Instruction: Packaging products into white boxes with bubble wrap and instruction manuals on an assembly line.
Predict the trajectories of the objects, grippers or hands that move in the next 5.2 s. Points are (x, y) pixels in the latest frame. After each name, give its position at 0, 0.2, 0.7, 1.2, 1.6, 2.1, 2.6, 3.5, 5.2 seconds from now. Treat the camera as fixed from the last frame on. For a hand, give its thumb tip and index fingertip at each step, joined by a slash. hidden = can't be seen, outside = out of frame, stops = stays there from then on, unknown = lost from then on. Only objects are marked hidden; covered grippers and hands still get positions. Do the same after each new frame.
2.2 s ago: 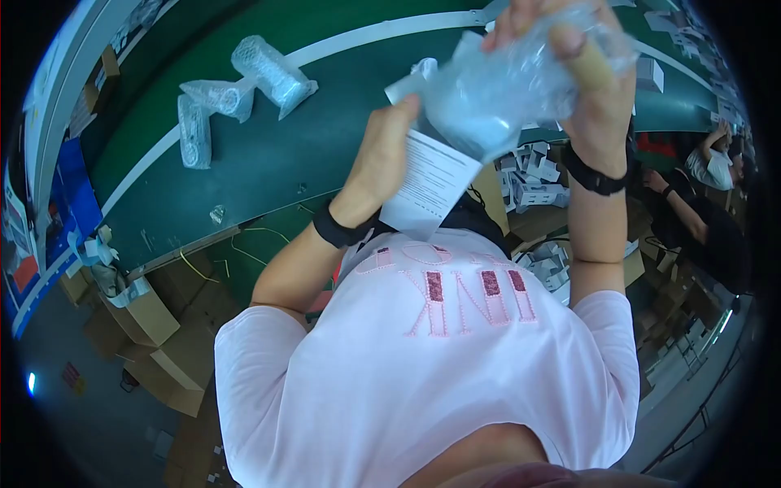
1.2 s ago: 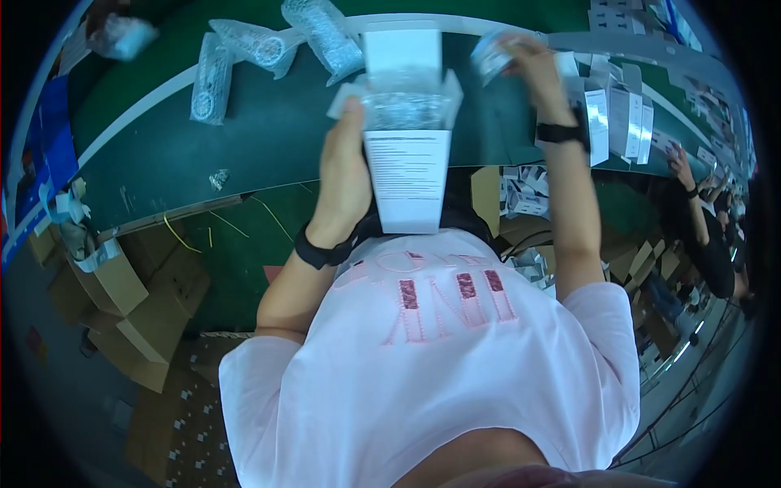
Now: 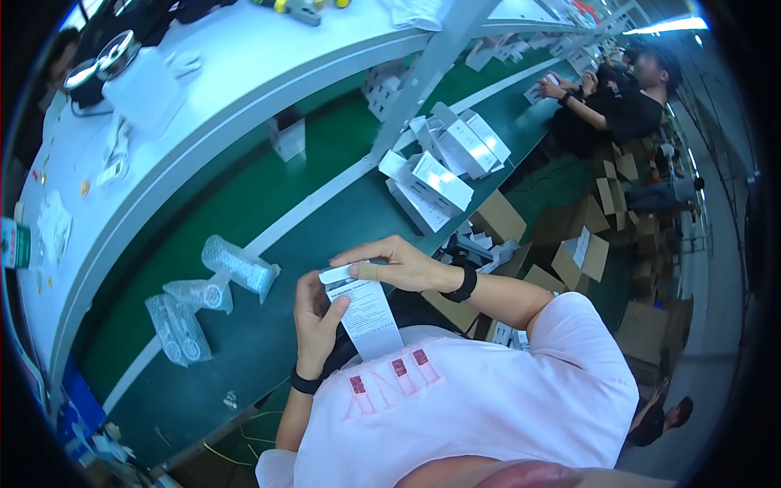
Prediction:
white product box: (364, 311) (370, 312) (363, 264) (342, 264) stops
white product box: (288, 137) (288, 137) (288, 137) (265, 161) (286, 341) (265, 374) (279, 334) hidden (318, 361)
bubble-wrapped handheld fan: (240, 266) (240, 266) (240, 266) (240, 266) (240, 266) (258, 255) (281, 260) (291, 296) (250, 306)
left hand: (350, 301)/(333, 273) (353, 293)/(334, 263) (295, 201)/(239, 180) (282, 188)/(247, 163) (280, 325)/(292, 319) (262, 347)/(274, 340) (288, 318)/(266, 302) (333, 343)/(319, 300) (269, 327)/(291, 308)
right hand: (354, 275)/(335, 266) (370, 283)/(347, 276) (356, 245)/(350, 235) (359, 220)/(366, 179) (275, 233)/(269, 188) (236, 258)/(235, 222) (285, 257)/(256, 188) (305, 309)/(272, 311) (227, 235)/(204, 227)

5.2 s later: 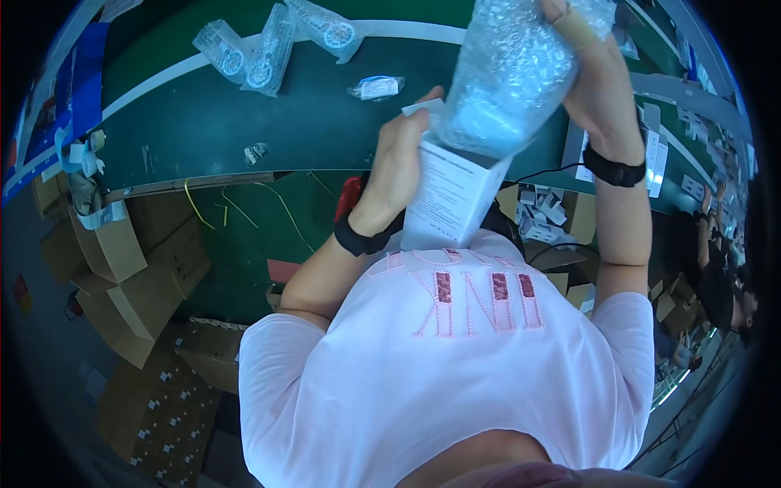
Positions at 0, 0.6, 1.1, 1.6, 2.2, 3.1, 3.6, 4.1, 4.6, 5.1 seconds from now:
white product box: (494, 120) (494, 120) (494, 120) (494, 120) (494, 120) (494, 120) (479, 117) stops
white product box: (449, 195) (337, 189) (388, 183) (478, 210) (495, 203) (434, 146) (435, 128) stops
white product box: hidden hidden hidden outside outside outside outside outside (583, 49) (611, 150)
white product box: hidden hidden hidden (612, 16) (612, 16) (612, 16) (612, 16) outside (641, 77) (635, 149)
bubble-wrapped handheld fan: (512, 73) (315, 145) (358, 127) hidden hidden hidden hidden hidden hidden hidden
small bagged cable: (377, 88) (377, 88) (343, 47) hidden hidden hidden hidden hidden hidden hidden
left hand: (411, 112)/(442, 114) (268, 162)/(291, 134) (309, 117)/(363, 97) (475, 195)/(456, 104) (496, 179)/(513, 144) (426, 117)/(417, 69) (434, 54)/(390, 3) outside (459, 66)/(453, 57) (577, 129)/(554, 112)
right hand: outside (395, 50)/(386, 42) (386, 9)/outside (501, 190)/(494, 183) (539, 147)/(525, 105) (525, 134)/(540, 84) (489, 99)/(507, 89) (472, 2)/outside (541, 98)/(580, 71) (592, 151)/(617, 146)

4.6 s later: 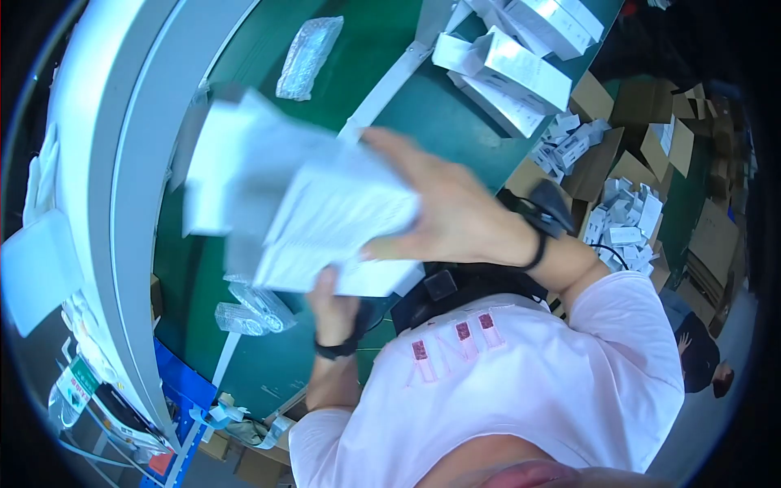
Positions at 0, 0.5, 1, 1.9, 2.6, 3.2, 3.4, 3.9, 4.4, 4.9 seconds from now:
white product box: (382, 271) (382, 271) (382, 271) (382, 271) (382, 271) (382, 271) (372, 252) stops
white product box: (299, 266) (502, 121) (476, 137) (476, 137) hidden hidden hidden hidden (483, 103) (459, 170)
white product box: (336, 207) (518, 78) (499, 95) (467, 126) stops
bubble-wrapped handheld fan: (309, 57) (309, 57) (282, 78) (382, 177) (383, 320) (465, 223) (438, 212) (448, 241) (573, 172) (584, 183)
left hand: (326, 260)/(326, 227) (472, 104)/(446, 105) (312, 88)/(244, 75) (298, 169)/(318, 143) (314, 278)/(325, 239) (408, 253)/(364, 249) (401, 248)/(349, 260) (322, 253)/(282, 281) (476, 101)/(451, 109) (415, 169)/(443, 156)
right hand: (376, 241)/(376, 131) (508, 97)/(516, 59) (352, 55)/outside (531, 5)/outside (453, 257)/(438, 213) (475, 147)/(435, 114) (424, 132)/(410, 123) (408, 202)/(410, 192) (526, 135)/(531, 107) (553, 135)/(551, 125)

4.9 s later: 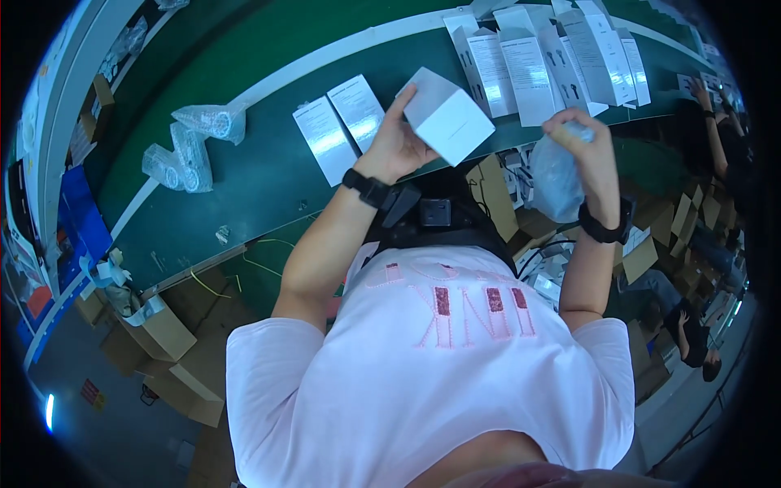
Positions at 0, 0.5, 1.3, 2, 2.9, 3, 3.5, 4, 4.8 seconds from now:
white product box: (447, 116) (433, 181) (439, 243) (280, 217) (353, 272) (358, 275) (336, 255) (342, 238) (299, 159)
bubble-wrapped handheld fan: (559, 174) (604, 90) (527, 215) (273, 192) hidden hidden hidden hidden hidden
small bagged cable: hidden (394, 106) (394, 106) (394, 106) (365, 208) hidden hidden hidden hidden
left hand: (410, 89)/(439, 100) (408, 112)/(450, 125) (433, 203)/(452, 142) (238, 203)/(264, 172) (314, 197)/(368, 164) (340, 209)/(379, 158) (348, 249)/(337, 181) (357, 237)/(321, 145) (290, 136)/(273, 124)
right hand: (550, 130)/(552, 125) (688, 64)/(671, 41) unknown

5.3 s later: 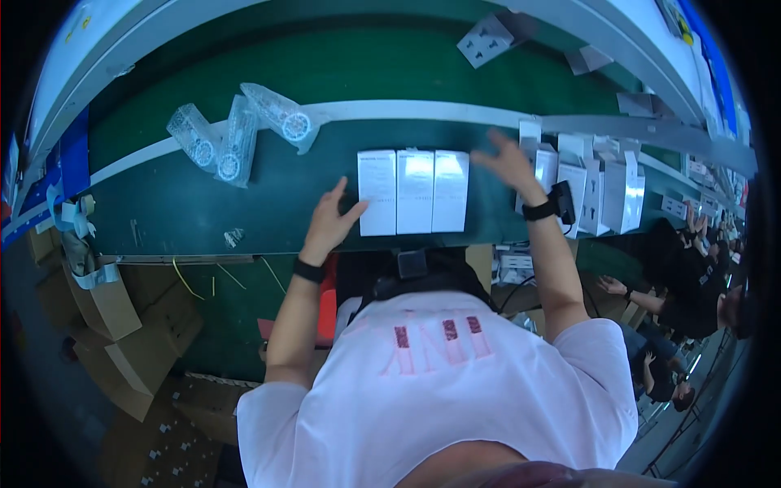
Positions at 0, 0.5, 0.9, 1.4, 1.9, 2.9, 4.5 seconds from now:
white product box: (488, 40) (486, 40) (341, 203) (323, 222) (304, 190) (312, 274) (302, 270)
bubble-wrapped handheld fan: (281, 116) (281, 116) (281, 116) (302, 109) (391, 105) (367, 259) (247, 227)
left hand: (362, 203)/(338, 175) (315, 130)/(273, 109) (340, 166)/(339, 137) (312, 191)/(321, 187) (291, 167)/(323, 163) (390, 268)/(388, 219) (278, 212)/(288, 227)
right hand: (474, 153)/(492, 131) (505, 52)/(507, 38) (380, 122)/(378, 114) (299, 111)/(318, 88) (398, 117)/(407, 110) (424, 286)/(432, 223) (269, 122)/(267, 127)

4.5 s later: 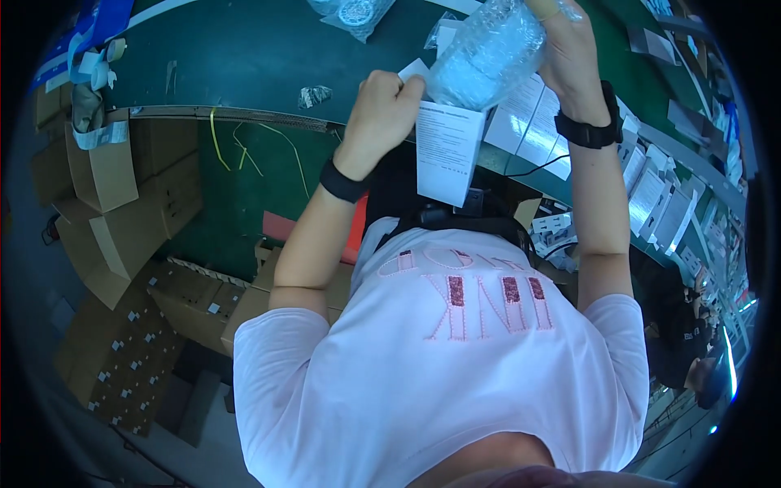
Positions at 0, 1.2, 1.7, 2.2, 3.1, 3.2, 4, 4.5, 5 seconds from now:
white product box: (579, 138) (579, 138) (579, 138) (579, 138) (579, 138) (579, 138) (579, 138) (560, 142) (668, 307)
white product box: (543, 128) (543, 128) (543, 128) (543, 128) (543, 128) (543, 128) (543, 128) (543, 128) (678, 287)
white product box: (510, 120) (510, 120) (510, 120) (510, 120) (510, 120) (510, 120) (510, 120) (510, 120) (668, 246)
white product box: (447, 149) (499, 220) (578, 287) (587, 275) (592, 241) (593, 237) (542, 179) (477, 84) (691, 236)
bubble-wrapped handheld fan: (488, 55) (524, 149) hidden hidden hidden hidden hidden hidden hidden
small bagged cable: (442, 33) (540, 92) (568, 217) hidden hidden hidden hidden hidden hidden
left hand: (413, 80)/(408, 103) (458, 92)/(494, 116) (576, 199)/(570, 161) (580, 200)/(577, 161) (550, 202)/(550, 126) (549, 199)/(549, 123) (502, 122)/(501, 83) (464, 90)/(445, 72) (627, 230)/(644, 196)
right hand: outside (574, 54)/(579, 54) (588, 243)/(558, 235) (573, 258)/(580, 229) (598, 191)/(577, 163) (602, 182)/(579, 158) (559, 197)/(591, 137) (552, 143)/(551, 139) (652, 307)/(655, 310)

